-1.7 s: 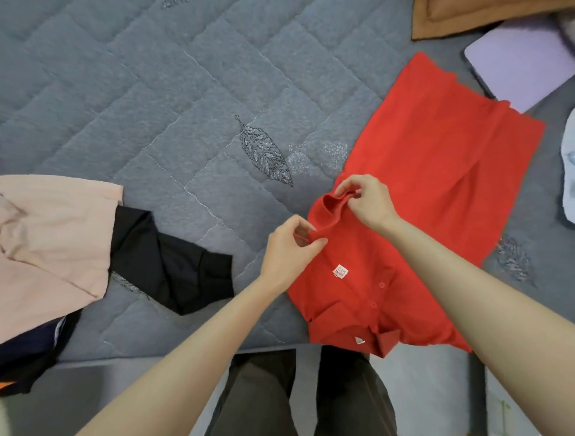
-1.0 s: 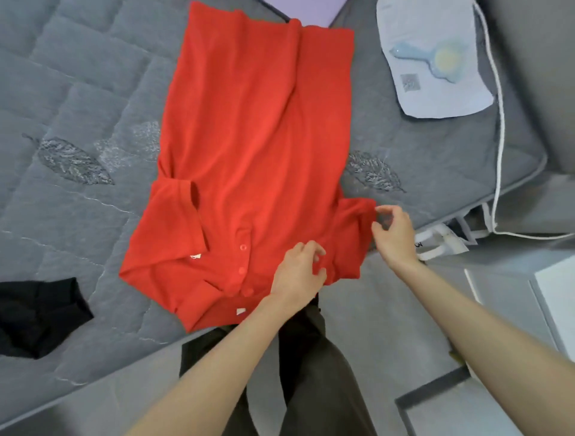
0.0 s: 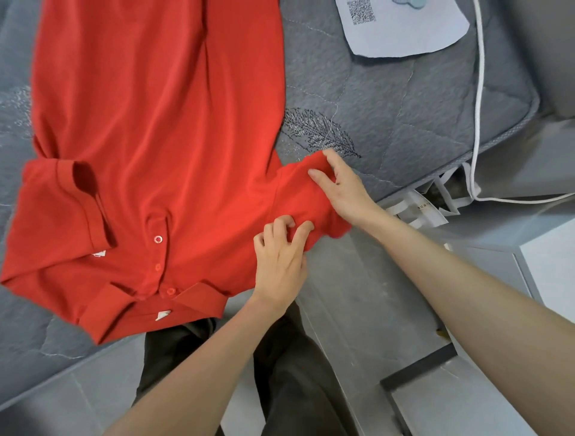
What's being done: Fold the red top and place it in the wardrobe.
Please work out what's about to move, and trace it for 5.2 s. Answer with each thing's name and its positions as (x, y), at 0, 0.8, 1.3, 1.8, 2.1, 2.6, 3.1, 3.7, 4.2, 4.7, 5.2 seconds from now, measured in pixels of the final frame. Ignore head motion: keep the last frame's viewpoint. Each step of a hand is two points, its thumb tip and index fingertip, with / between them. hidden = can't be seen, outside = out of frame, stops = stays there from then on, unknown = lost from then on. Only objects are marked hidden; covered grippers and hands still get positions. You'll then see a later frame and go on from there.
red polo top: (166, 144) (164, 151) (147, 144) (140, 155) (144, 166) (140, 167) (135, 159) (101, 173) (138, 120) (160, 124) (138, 124)
left hand: (291, 254)/(305, 223) (313, 233)/(310, 228) (206, 279)/(216, 284) (95, 340)/(120, 283) (84, 315)/(105, 267) (82, 301)/(105, 255) (69, 305)/(99, 260) (22, 293)/(31, 303) (32, 140)/(41, 137) (125, 230)/(126, 184) (59, 230)/(87, 185)
right hand: (309, 170)/(309, 163) (313, 170)/(317, 171) (209, 193)/(200, 195) (217, 321)/(203, 262) (219, 309)/(202, 259) (163, 307)/(195, 254) (221, 300)/(193, 258) (194, 304)/(175, 297) (210, 149)/(200, 124) (210, 257)/(218, 195) (232, 235)/(207, 191)

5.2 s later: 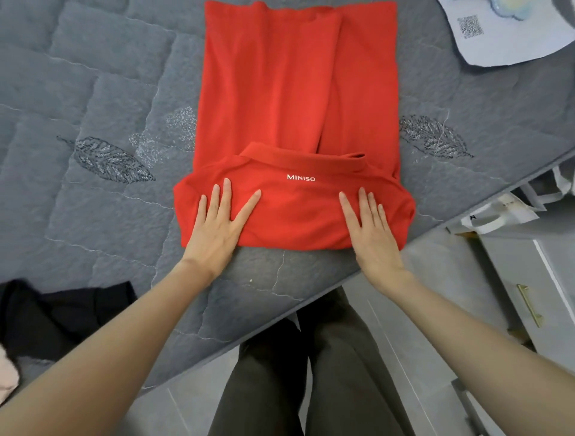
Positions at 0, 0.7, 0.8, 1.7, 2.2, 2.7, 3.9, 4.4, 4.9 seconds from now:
red polo top: (296, 135) (299, 180) (300, 171) (299, 140) (300, 140) (301, 145) (334, 182) (341, 188) (336, 186)
left hand: (219, 228)/(255, 189) (202, 229)/(216, 218) (198, 197)/(205, 186) (285, 136)/(279, 106) (309, 97)/(299, 70) (303, 87)/(283, 93) (290, 193)/(262, 151) (320, 123)/(305, 141) (313, 126)/(305, 108)
right hand: (367, 230)/(346, 191) (398, 226)/(368, 211) (402, 195)/(378, 184) (319, 145)/(326, 110) (342, 150)/(343, 158) (305, 183)/(303, 186) (354, 247)/(386, 234) (406, 190)/(396, 204) (382, 178)/(400, 167)

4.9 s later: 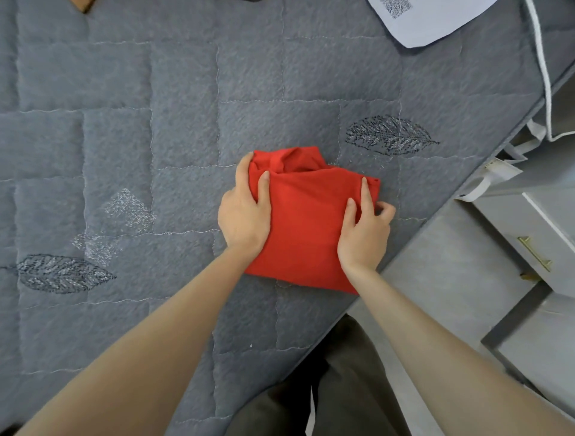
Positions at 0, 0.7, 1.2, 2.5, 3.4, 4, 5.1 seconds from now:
red polo top: (307, 222) (316, 234) (533, 406) hidden hidden hidden hidden
left hand: (261, 171)/(248, 152) (265, 193)/(243, 158) unknown
right hand: (352, 199)/(367, 179) (340, 219)/(370, 190) outside unknown

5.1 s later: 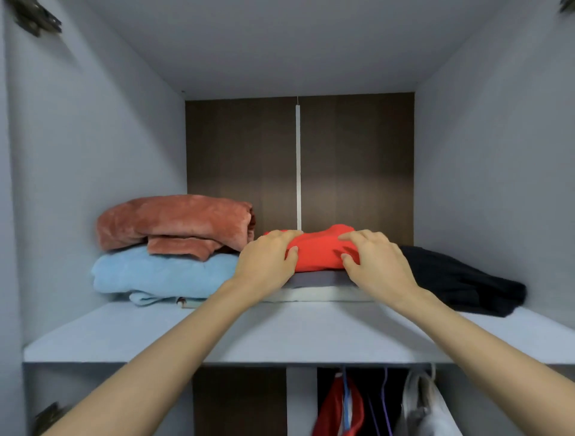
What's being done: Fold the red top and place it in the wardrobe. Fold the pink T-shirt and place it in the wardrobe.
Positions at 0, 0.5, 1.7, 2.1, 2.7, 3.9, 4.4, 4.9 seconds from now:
red polo top: (316, 250) (283, 289) hidden hidden hidden hidden hidden hidden
left hand: (295, 243)/(303, 224) outside/(355, 385) unknown
right hand: (343, 250)/(339, 233) outside/(446, 402) unknown

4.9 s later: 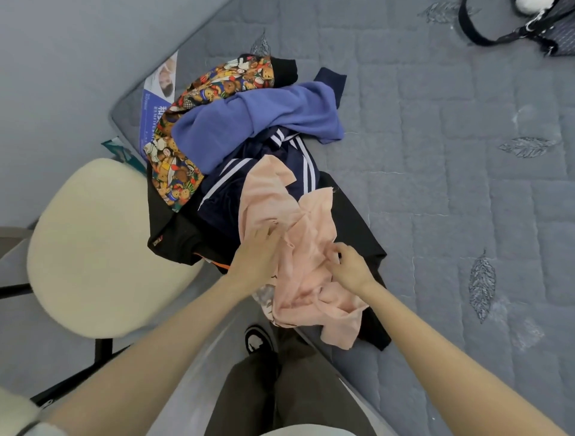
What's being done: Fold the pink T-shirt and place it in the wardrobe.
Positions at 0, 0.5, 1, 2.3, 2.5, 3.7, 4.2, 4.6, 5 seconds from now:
pink T-shirt with puppy print: (298, 256) (292, 256) (304, 299) outside outside outside outside outside outside
left hand: (278, 247)/(285, 225) (255, 243)/(277, 214) (290, 272)/(336, 257) outside unknown
right hand: (327, 259)/(327, 249) (314, 232)/(312, 235) (348, 327)/(343, 330) outside unknown

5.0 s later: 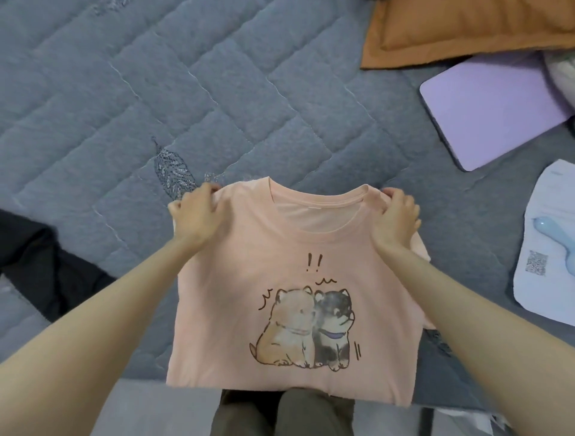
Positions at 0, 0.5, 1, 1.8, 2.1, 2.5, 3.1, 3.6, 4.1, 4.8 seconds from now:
pink T-shirt with puppy print: (298, 301) (286, 303) (259, 307) (241, 313) (242, 319) (223, 327) (263, 326) (291, 313) (288, 317) (305, 299)
left hand: (223, 194)/(219, 190) (169, 235)/(164, 237) (161, 229)/(143, 230) (107, 260)/(110, 245) (136, 273)/(124, 285) (116, 295)/(114, 299) (193, 330)/(187, 330) (178, 334)/(190, 316) (220, 303)/(226, 288) (418, 282)/(439, 254)
right hand: (384, 204)/(386, 193) (272, 215)/(260, 190) (209, 204)/(205, 204) (156, 234)/(143, 208) (130, 248)/(134, 239) (119, 241)/(117, 243) (217, 237)/(204, 242) (225, 247)/(227, 226) (286, 243)/(284, 234) (436, 313)/(439, 305)

